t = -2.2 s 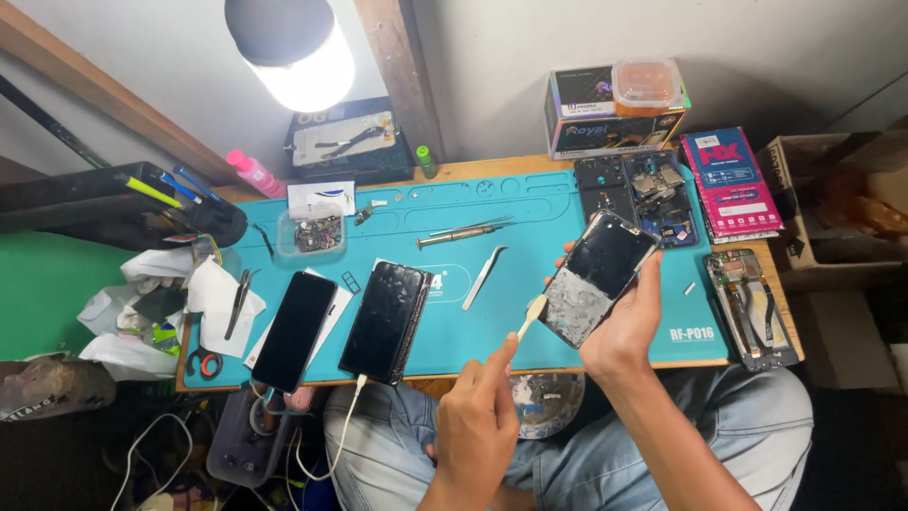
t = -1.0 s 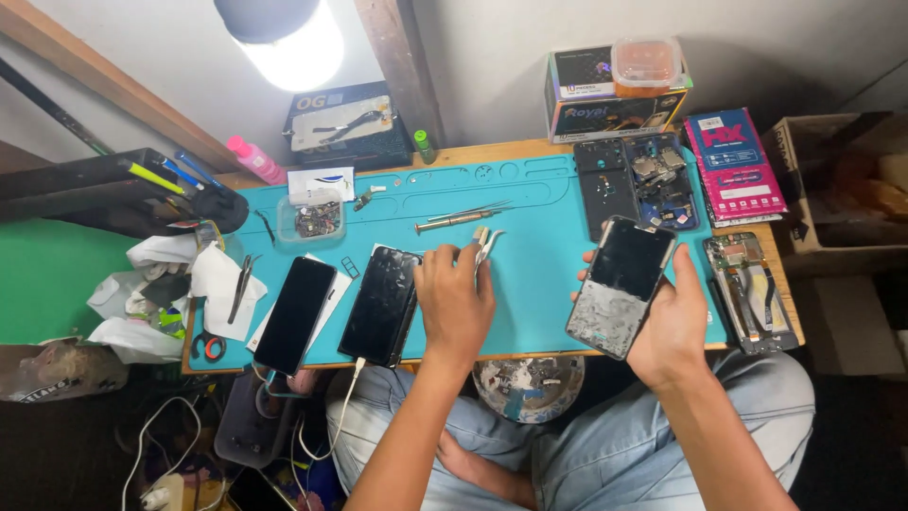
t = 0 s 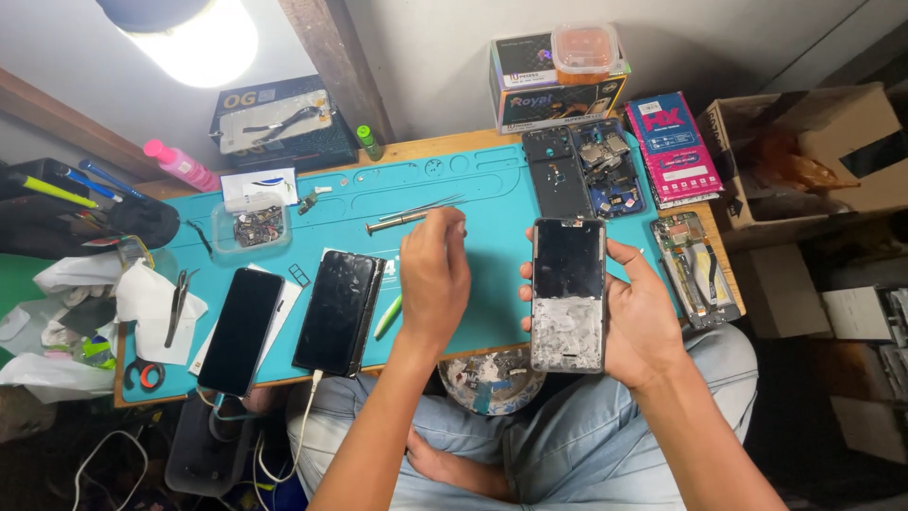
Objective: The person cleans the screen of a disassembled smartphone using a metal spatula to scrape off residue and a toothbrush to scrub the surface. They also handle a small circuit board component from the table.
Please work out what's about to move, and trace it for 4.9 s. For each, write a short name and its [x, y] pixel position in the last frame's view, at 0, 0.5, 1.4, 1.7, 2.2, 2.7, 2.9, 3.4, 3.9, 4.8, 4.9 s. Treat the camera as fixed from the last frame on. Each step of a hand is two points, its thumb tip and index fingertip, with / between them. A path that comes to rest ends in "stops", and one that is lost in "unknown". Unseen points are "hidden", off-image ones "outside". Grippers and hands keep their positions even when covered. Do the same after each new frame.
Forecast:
disassembled smartphone with black and grey face: [569, 295] [547, 298] [509, 269] [575, 277] [560, 272] [554, 256] [546, 254] [544, 265] stops
silver curved metal tweezers (scraping tool): [446, 269] [449, 300] [422, 310] [494, 350] [471, 321] [474, 342] [478, 347] [482, 347] [482, 355] [481, 359] [483, 364]
left hand: [458, 228]/[462, 227] [442, 288]/[458, 266] [441, 279]/[436, 283] [521, 316]/[510, 329] [508, 309]/[515, 321] [490, 330]/[484, 336] [502, 330]/[496, 341] [508, 334]/[497, 349] [507, 342]/[496, 357] [508, 345]/[494, 360] [508, 351]/[495, 367]
right hand: [598, 232]/[542, 243] [578, 234]/[521, 249] [640, 222]/[546, 221] [637, 257]/[568, 210] [610, 218]/[517, 211] [592, 198]/[513, 205] [581, 195]/[506, 207] [569, 203]/[495, 226] [564, 206]/[491, 230] [567, 209]/[493, 228] [575, 208]/[498, 222]

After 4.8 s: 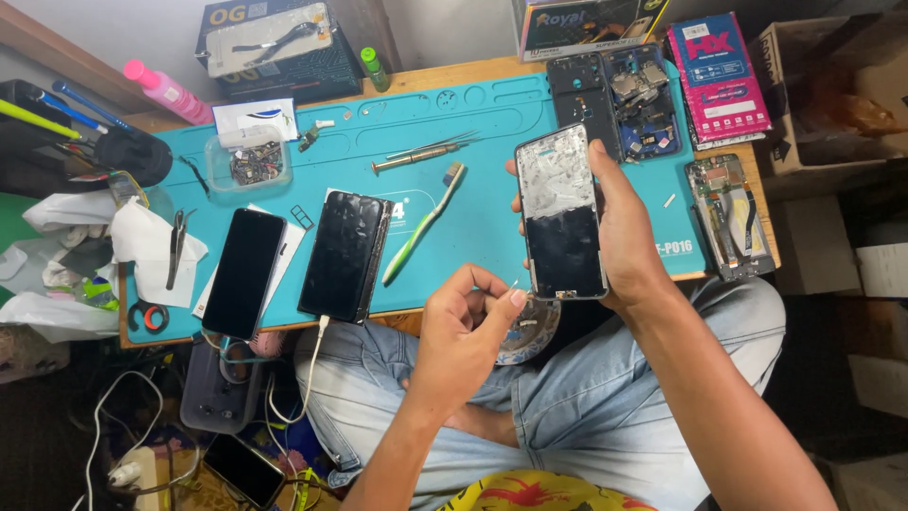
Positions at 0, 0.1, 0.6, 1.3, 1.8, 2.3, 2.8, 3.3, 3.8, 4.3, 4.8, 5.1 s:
disassembled smartphone with black and grey face: [560, 213] [564, 211] [568, 219] [561, 234] [554, 252] [559, 261] [555, 277] [566, 258] [574, 248] [569, 246] [556, 263] [552, 264]
silver curved metal tweezers (scraping tool): [492, 305] [494, 310] [493, 310] [488, 302] [478, 288] [476, 276] [460, 266] [492, 304] [502, 318] [498, 314] [484, 284] [481, 291]
left hand: [521, 291]/[506, 307] [522, 298]/[506, 314] [519, 297]/[506, 313] [517, 286]/[501, 303] [506, 273]/[491, 293] [503, 260]/[490, 281] [481, 247]/[468, 268] [518, 289]/[502, 307] [527, 306]/[510, 324] [521, 299]/[509, 317] [508, 262]/[495, 288] [503, 271]/[491, 294]
right hand: [595, 141]/[509, 165] [605, 139]/[515, 157] [618, 147]/[520, 154] [595, 160]/[511, 184] [575, 179]/[506, 196] [577, 190]/[506, 208] [569, 206]/[508, 227] [586, 189]/[515, 205] [607, 178]/[530, 195] [616, 179]/[534, 184] [592, 197]/[521, 200] [592, 199]/[517, 201]

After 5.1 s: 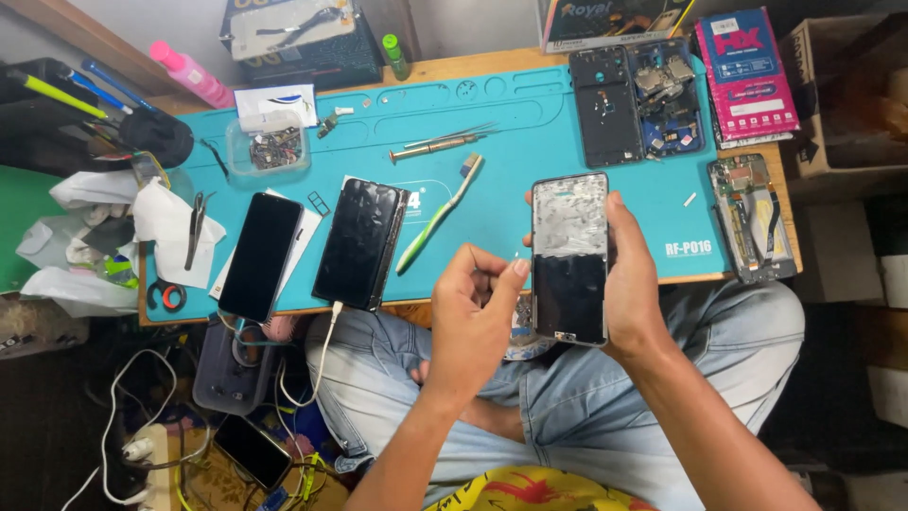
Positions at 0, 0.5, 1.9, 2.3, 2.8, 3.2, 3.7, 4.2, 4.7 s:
disassembled smartphone with black and grey face: [570, 258] [594, 243] [635, 215] [651, 210] [661, 218] [653, 236] [650, 251] [656, 249] [665, 240]
silver curved metal tweezers (scraping tool): [498, 282] [512, 320] [527, 294] [526, 290] [540, 287] [532, 277] [536, 282] [535, 289] [529, 289]
left hand: [520, 263]/[508, 286] [537, 309]/[520, 329] [562, 265]/[554, 269] [544, 268]/[540, 284] [565, 265]/[559, 285] [555, 255]/[548, 275] [560, 260]/[552, 282] [559, 268]/[553, 288] [556, 269]/[549, 290]
right hand: [615, 193]/[537, 194] [648, 177]/[562, 177] [728, 225]/[628, 168] [751, 241]/[634, 163] [757, 269]/[654, 168] [740, 304]/[640, 193] [730, 332]/[639, 202] [745, 326]/[644, 197] [768, 311]/[663, 181]

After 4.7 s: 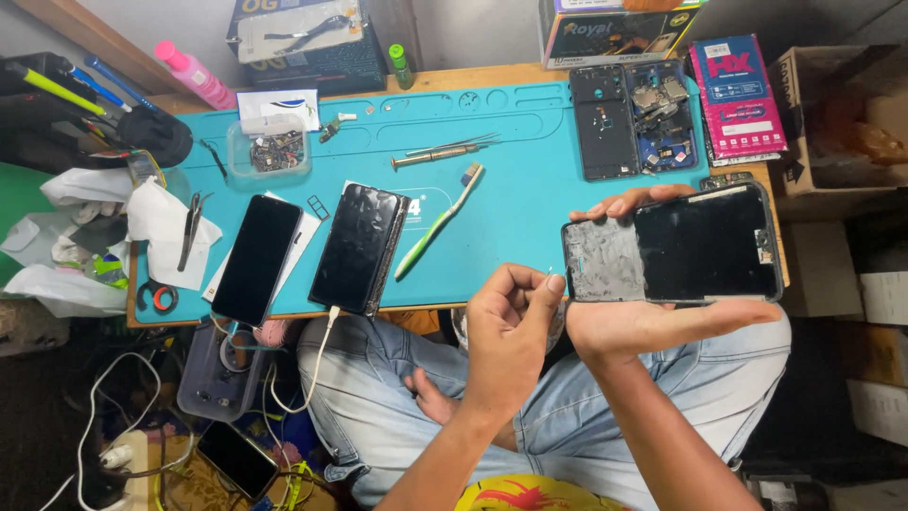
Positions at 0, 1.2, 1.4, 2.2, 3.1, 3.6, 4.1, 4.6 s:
disassembled smartphone with black and grey face: [667, 250] [684, 241] [678, 243] [669, 270] [683, 223] [687, 235] stops
left hand: [557, 277]/[550, 297] [564, 288]/[557, 306] [558, 278]/[555, 298] [569, 276]/[562, 297] [562, 276]/[581, 264] [572, 283]/[580, 270] [562, 284]/[573, 274] [570, 300]/[576, 276]
right hand: [767, 319]/[665, 194] [802, 293]/[671, 189] [788, 297]/[667, 188] [739, 356]/[659, 218] [761, 294]/[670, 169] [775, 312]/[672, 177] [795, 307]/[676, 186] [791, 296]/[672, 186]

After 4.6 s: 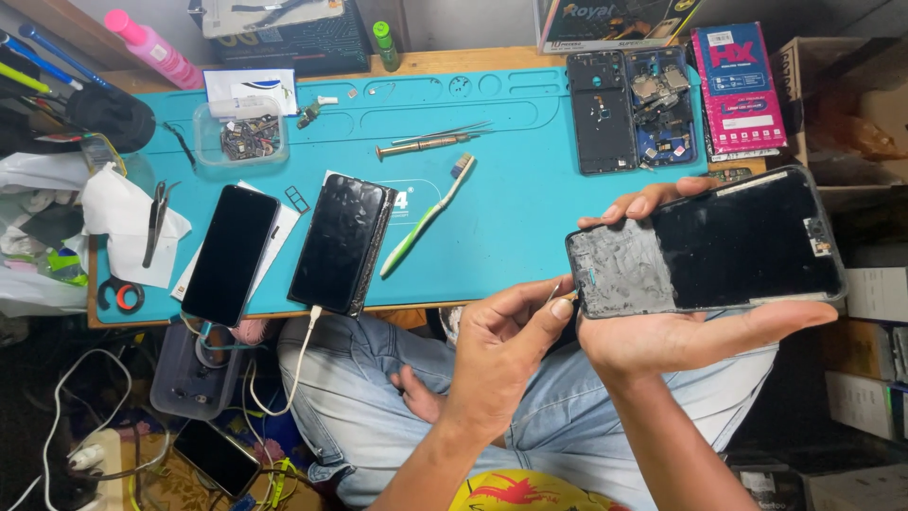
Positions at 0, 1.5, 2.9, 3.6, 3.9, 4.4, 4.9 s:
disassembled smartphone with black and grey face: [701, 248] [706, 252] [604, 199] [538, 255] [600, 227] [628, 222] [653, 188]
green and white toothbrush: [428, 216] [428, 216] [428, 216] [428, 216] [428, 216] [435, 208] [548, 299]
silver curved metal tweezers (scraping tool): [536, 312] [532, 308] [497, 277] [450, 223] [461, 249] [429, 183] [429, 183]
left hand: [566, 305]/[572, 278] [562, 292]/[569, 273] [523, 262]/[512, 281] [475, 203]/[466, 231] [468, 247]/[475, 238] [439, 211]/[429, 206] [540, 309]/[555, 295]
right hand: [816, 323]/[682, 191] [829, 314]/[688, 193] [674, 141]/[558, 155] [585, 192]/[497, 215] [651, 176]/[571, 173] [695, 192]/[609, 171] [729, 182]/[624, 163]

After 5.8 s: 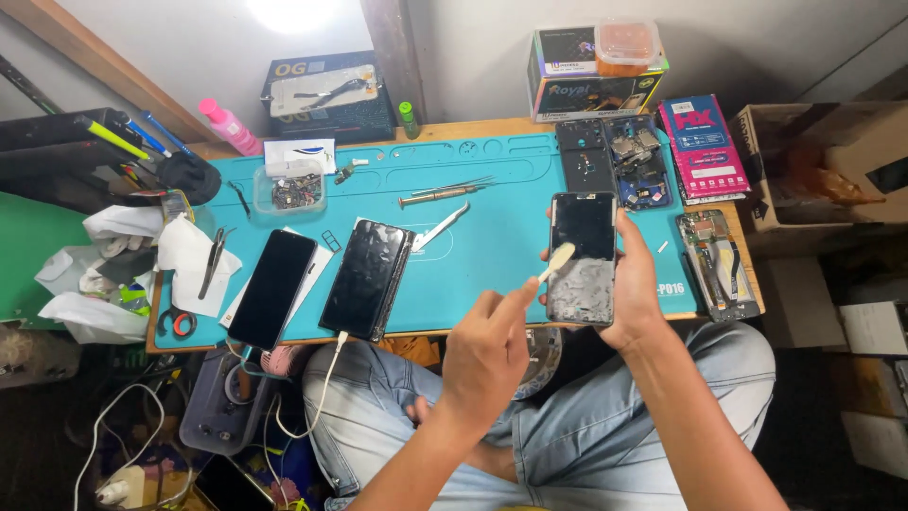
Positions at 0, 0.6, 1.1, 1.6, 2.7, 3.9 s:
disassembled smartphone with black and grey face: [582, 260] [591, 245] [585, 259] [568, 263] [622, 235] [622, 268]
green and white toothbrush: [528, 294] [569, 341] [525, 311] [562, 302] [555, 339] [462, 259]
left hand: [512, 309]/[535, 286] [563, 353]/[574, 339] [509, 327]/[531, 298] [553, 314]/[569, 292] [547, 356]/[561, 331] [459, 261]/[465, 249]
right hand: [614, 205]/[549, 223] [632, 203]/[568, 205] [637, 220]/[564, 208] [609, 221]/[543, 214] [684, 210]/[613, 179] [681, 231]/[600, 219]

